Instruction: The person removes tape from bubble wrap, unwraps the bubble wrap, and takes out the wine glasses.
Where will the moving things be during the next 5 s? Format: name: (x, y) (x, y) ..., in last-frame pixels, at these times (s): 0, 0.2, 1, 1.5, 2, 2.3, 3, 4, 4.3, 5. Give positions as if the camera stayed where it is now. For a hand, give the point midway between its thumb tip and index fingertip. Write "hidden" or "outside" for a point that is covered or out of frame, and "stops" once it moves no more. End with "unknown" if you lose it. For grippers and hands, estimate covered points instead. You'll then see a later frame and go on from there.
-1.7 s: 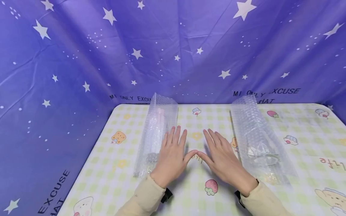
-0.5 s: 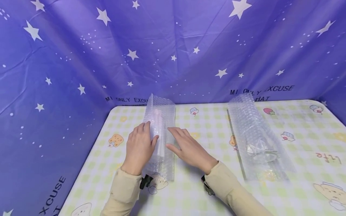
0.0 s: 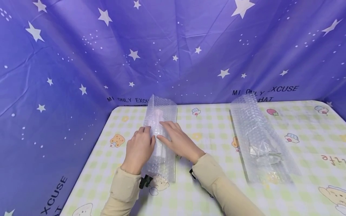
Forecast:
left hand: (155, 132) (155, 133) (154, 132) (153, 131) (153, 132) (152, 132) (150, 131) (142, 129) (140, 128) (132, 128)
right hand: (163, 129) (161, 128) (160, 131) (161, 132) (161, 132) (161, 132) (162, 131) (162, 130) (165, 128) (173, 124)

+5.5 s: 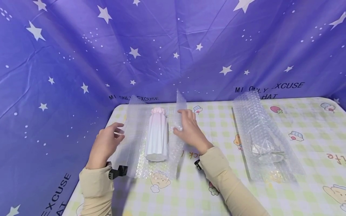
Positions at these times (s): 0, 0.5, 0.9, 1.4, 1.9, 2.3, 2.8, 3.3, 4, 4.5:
left hand: (128, 131) (123, 133) (121, 135) (120, 137) (119, 139) (118, 140) (118, 141) (118, 142) (120, 138) (124, 131)
right hand: (180, 120) (187, 122) (191, 123) (194, 123) (195, 124) (198, 125) (200, 125) (201, 123) (203, 116) (199, 115)

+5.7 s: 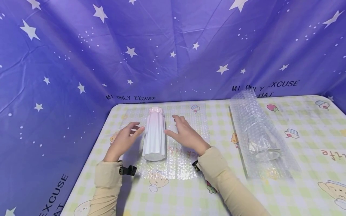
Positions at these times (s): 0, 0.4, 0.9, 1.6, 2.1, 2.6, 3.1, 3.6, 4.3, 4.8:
pink and white ribbed vase: (155, 134) (155, 134) (154, 133) (154, 134) (154, 133) (154, 130) (153, 122) (152, 118) stops
left hand: (146, 125) (152, 127) (153, 129) (154, 128) (154, 129) (153, 126) (151, 120) (149, 118) (150, 119) (153, 122)
right hand: (173, 122) (168, 126) (164, 129) (164, 129) (163, 129) (163, 127) (163, 122) (163, 120) (165, 118) (167, 120)

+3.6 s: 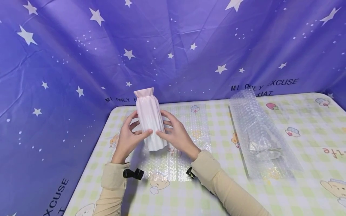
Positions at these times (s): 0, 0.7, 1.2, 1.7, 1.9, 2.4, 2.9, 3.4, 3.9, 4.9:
left hand: (148, 120) (149, 121) (152, 124) (151, 125) (151, 124) (150, 123) (147, 118) (150, 111) (183, 111) (248, 120)
right hand: (162, 121) (164, 120) (166, 121) (165, 121) (164, 121) (164, 121) (169, 119) (181, 116) (208, 113) (278, 118)

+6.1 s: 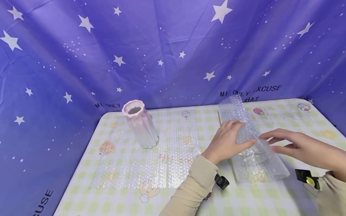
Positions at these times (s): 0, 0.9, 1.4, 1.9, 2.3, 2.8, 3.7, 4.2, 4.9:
right hand: (271, 142) (257, 127) (257, 128) (258, 128) (258, 126) (257, 126) (268, 128) (275, 131) (279, 135)

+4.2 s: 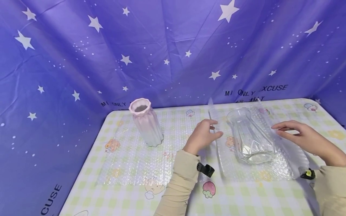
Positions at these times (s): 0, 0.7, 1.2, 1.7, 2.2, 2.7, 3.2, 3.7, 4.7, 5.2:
left hand: (225, 128) (214, 131) (208, 135) (206, 138) (206, 137) (208, 128) (216, 115) (247, 128) (248, 133) (247, 134)
right hand: (281, 130) (285, 135) (287, 136) (292, 138) (293, 136) (311, 124) (310, 119) (284, 124) (262, 128) (263, 128)

